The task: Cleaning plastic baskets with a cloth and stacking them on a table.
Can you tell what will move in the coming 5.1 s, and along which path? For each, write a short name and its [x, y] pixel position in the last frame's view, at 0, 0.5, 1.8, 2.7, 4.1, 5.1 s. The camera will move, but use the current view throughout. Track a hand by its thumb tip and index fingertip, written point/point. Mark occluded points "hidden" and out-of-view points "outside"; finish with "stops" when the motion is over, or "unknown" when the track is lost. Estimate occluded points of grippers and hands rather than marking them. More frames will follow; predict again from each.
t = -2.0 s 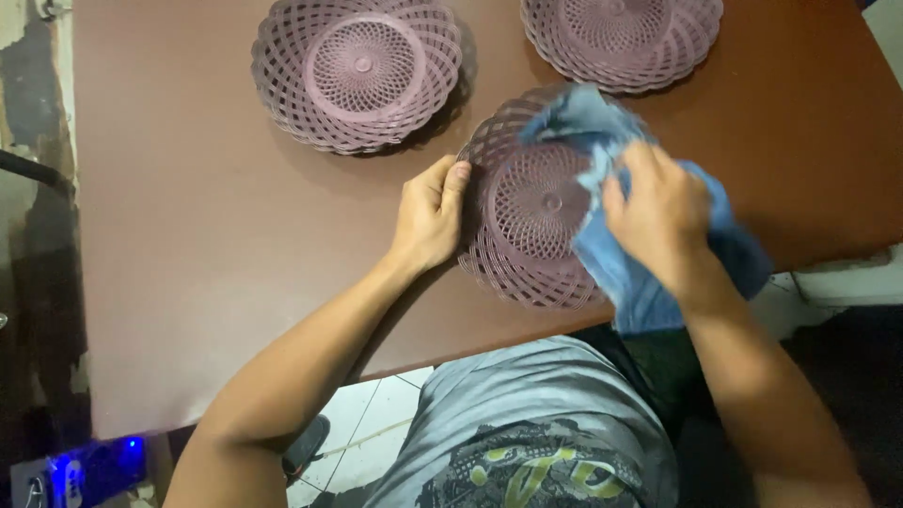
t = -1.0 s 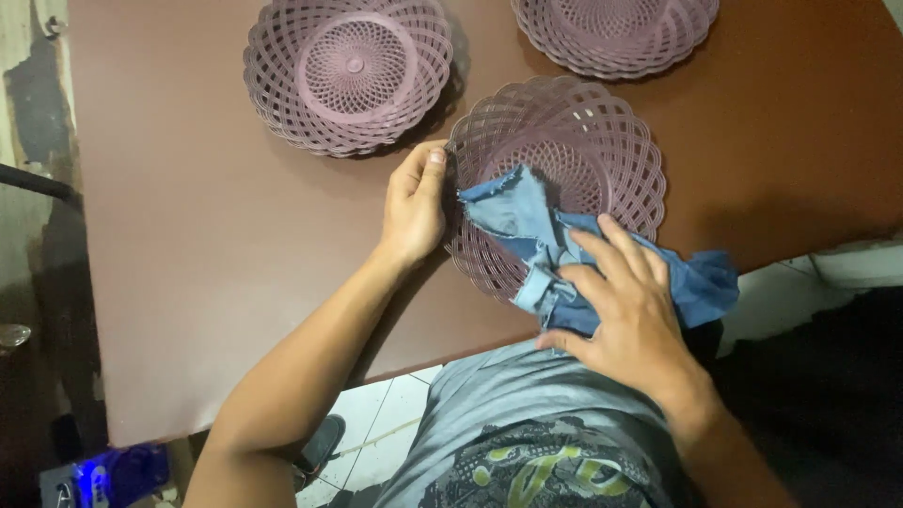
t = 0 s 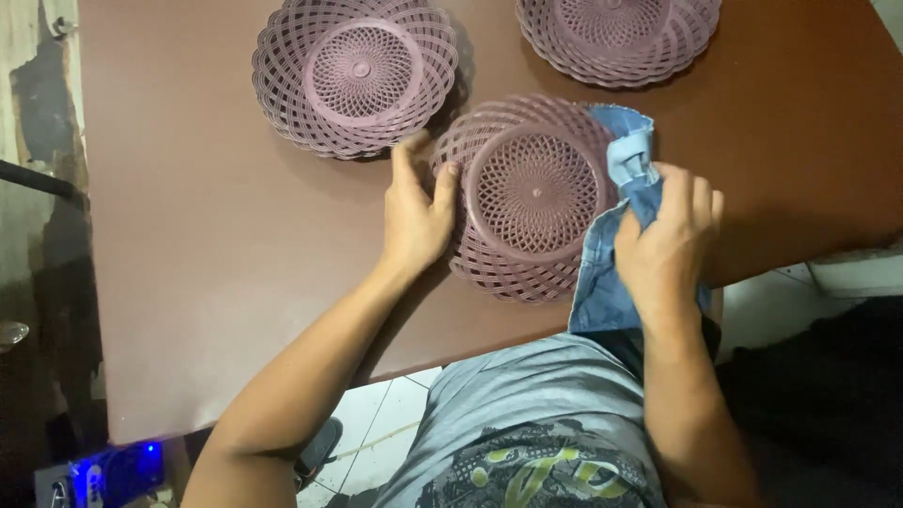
purple woven plastic basket: [535, 196] [552, 199] [560, 204] [546, 204] [563, 207] [551, 196]
blue denim cloth: [625, 237] [687, 179] [625, 219] [588, 226] [599, 204] [602, 212]
left hand: [451, 165]/[430, 140] [527, 270]/[488, 154] [512, 293]/[464, 133] [471, 280]/[478, 158] [518, 283]/[488, 166] [485, 266]/[471, 146]
right hand: [649, 199]/[655, 174] [747, 92]/[756, 86] [581, 145]/[595, 135] [553, 281]/[553, 214] [571, 160]/[579, 126] [584, 172]/[595, 132]

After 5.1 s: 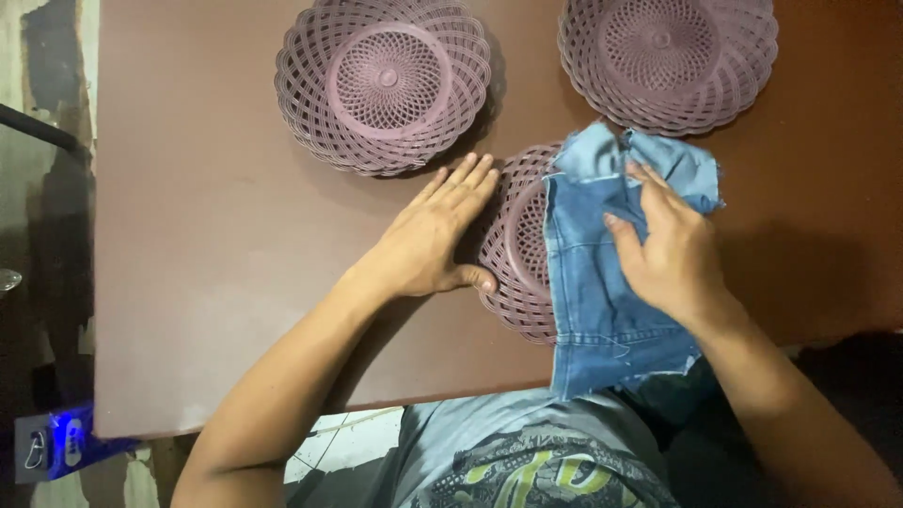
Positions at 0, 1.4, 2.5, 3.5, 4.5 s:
purple woven plastic basket: [576, 241] [576, 243] [572, 245] [569, 246] [535, 241]
blue denim cloth: [625, 261] [551, 238] [537, 241] [556, 260] [532, 174]
left hand: [498, 305]/[497, 176] [500, 327]/[466, 146] [493, 319]/[494, 213] [488, 315]/[493, 186] [483, 209]/[437, 135]
right hand: [611, 217]/[629, 177] [492, 194]/[499, 165] [484, 238]/[496, 205] [511, 301]/[532, 250] [495, 153]/[499, 143]

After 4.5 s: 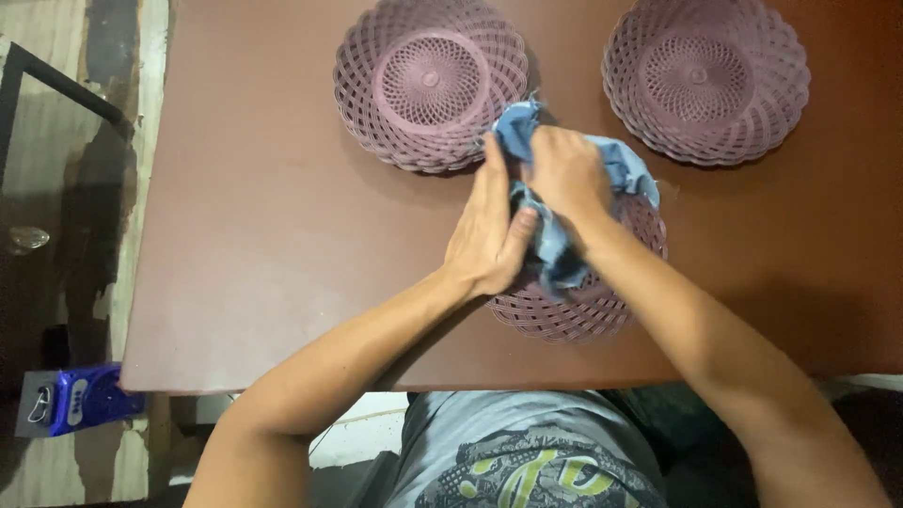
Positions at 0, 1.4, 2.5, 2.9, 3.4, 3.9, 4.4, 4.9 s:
purple woven plastic basket: [571, 244] [597, 249] [586, 246] [594, 250] [591, 256] [579, 259] [575, 257] [572, 255]
blue denim cloth: [567, 186] [567, 258] [583, 179] [560, 196] [635, 231] [630, 235] [589, 250] [602, 259]
left hand: [526, 209]/[489, 138] [541, 219]/[504, 145] [616, 392]/[656, 293] [621, 421]/[674, 323] [621, 304]/[587, 198] [636, 306]/[649, 216] [588, 276]/[569, 186] [618, 347]/[612, 232]
right hand: [534, 163]/[539, 154] [497, 283]/[523, 222] [524, 179]/[539, 138] [499, 266]/[491, 232] [597, 251]/[610, 194] [499, 371]/[515, 323] [642, 279]/[672, 247] [652, 274]/[686, 226]

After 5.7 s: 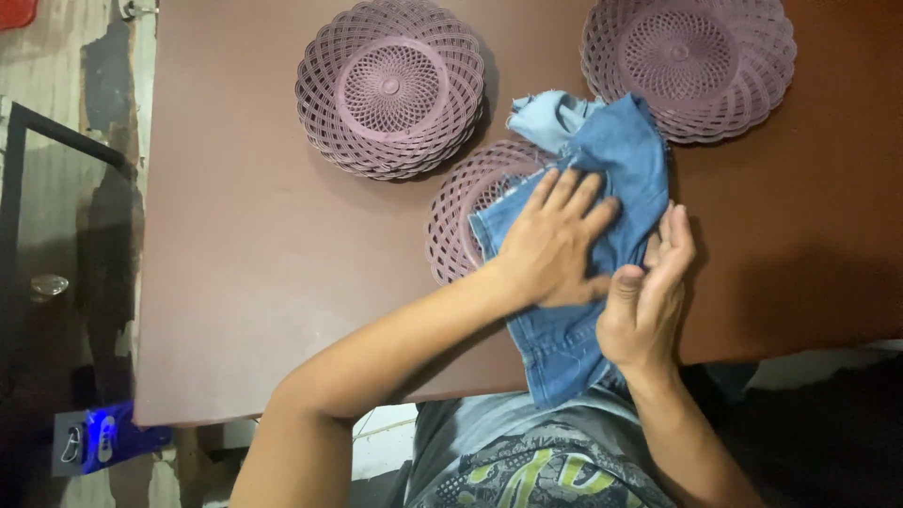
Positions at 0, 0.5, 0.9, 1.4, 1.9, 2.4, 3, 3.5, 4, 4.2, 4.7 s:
purple woven plastic basket: [529, 236] [506, 224] [540, 257] [541, 258] [547, 268] [548, 267] [562, 212] stops
blue denim cloth: [586, 233] [548, 210] [567, 222] [536, 205] [579, 217] [550, 202] [558, 143] [549, 165] [573, 149] [603, 158] [602, 218]
left hand: [610, 283]/[615, 203] [554, 203]/[518, 140] [504, 225]/[490, 162] [449, 190]/[454, 133] [520, 236]/[485, 160] [447, 192]/[453, 137] [501, 285]/[447, 151] [467, 280]/[447, 146] [504, 296]/[450, 150] [503, 299]/[455, 148] [504, 302]/[460, 148]
right hand: [631, 274]/[681, 210] [612, 260]/[651, 213] [531, 279]/[559, 222] [446, 292]/[462, 224] [535, 295]/[572, 214] [426, 328]/[455, 239] [467, 176]/[491, 184] [461, 285]/[497, 278] [484, 202]/[523, 152] [534, 220]/[570, 157] [520, 344]/[568, 264]

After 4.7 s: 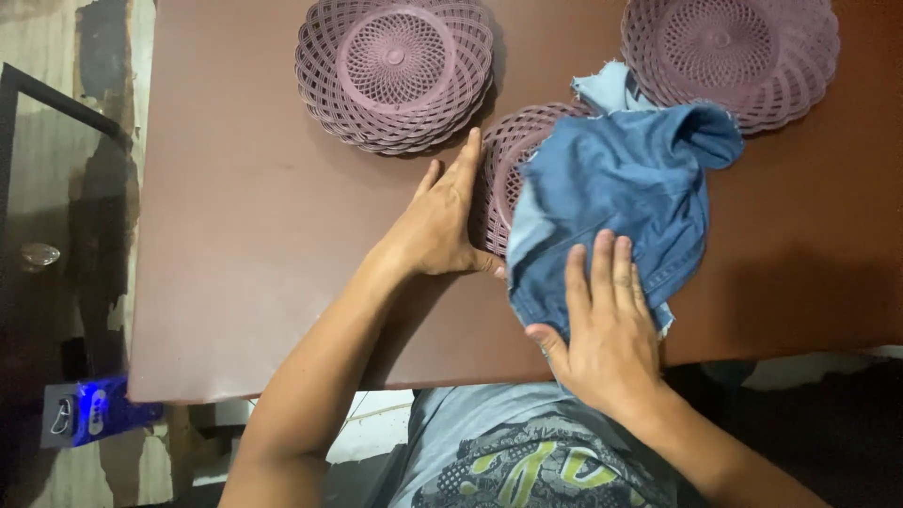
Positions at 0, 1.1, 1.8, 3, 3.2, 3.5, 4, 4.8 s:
purple woven plastic basket: [571, 199] [579, 197] [585, 201] [630, 263] [630, 268] [624, 269] [618, 262] [610, 283]
blue denim cloth: [617, 205] [621, 206] [589, 168] [636, 209] [638, 218] [638, 241] [638, 268] [650, 315]
left hand: [510, 287]/[473, 126] [494, 269]/[477, 136] [505, 194]/[463, 112] [484, 218]/[491, 140] [487, 213]/[492, 141] [491, 209]/[493, 145] [509, 199]/[500, 151] [539, 227]/[546, 193]
right hand: [525, 331]/[579, 251] [523, 338]/[548, 282] [498, 206]/[502, 191] [530, 290]/[548, 264] [516, 353]/[571, 286] [580, 361]/[573, 346] [599, 365]/[564, 346] [603, 403]/[574, 378]

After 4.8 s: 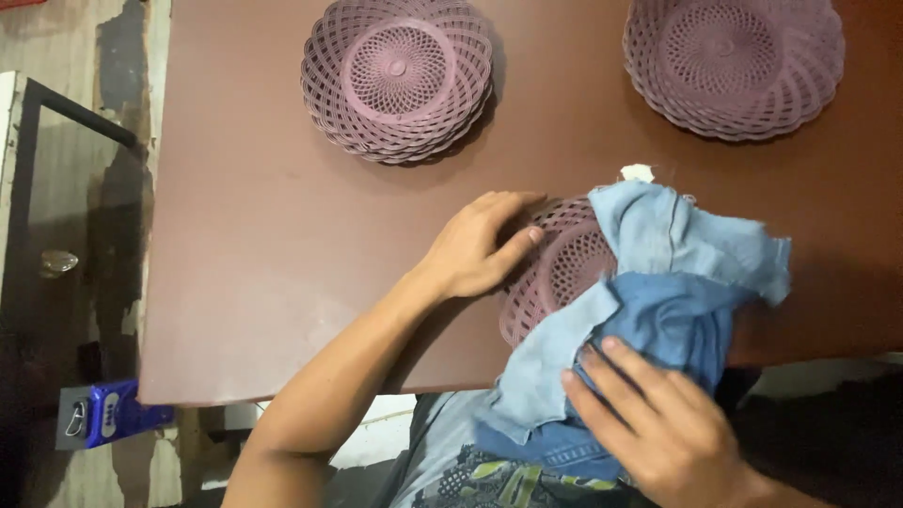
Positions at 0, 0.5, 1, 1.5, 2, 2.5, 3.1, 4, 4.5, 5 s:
purple woven plastic basket: [604, 286] [560, 175] [544, 179] [541, 186] [542, 183] [556, 186] [557, 183] [551, 171] [537, 154] [504, 157]
blue denim cloth: [642, 317] [684, 116] [764, 164] [549, 210] [586, 151] [577, 147] [612, 143] [615, 159] [612, 192] [608, 183]
left hand: [535, 231]/[542, 198] [474, 168]/[474, 175] [456, 174]/[473, 137] [479, 236]/[457, 180] [454, 191]/[488, 176] [473, 158]/[503, 157] [469, 153]/[500, 165] [464, 158]/[493, 135] [443, 156]/[452, 145] [405, 139]/[467, 136]
right hand: [596, 406]/[568, 381] [702, 189]/[728, 121] [755, 213]/[778, 130] [473, 216]/[508, 131] [597, 59]/[597, 55] [486, 192]/[486, 169] [520, 137]/[525, 122] [527, 111]/[526, 99] [505, 214]/[507, 197] [503, 223]/[505, 212]

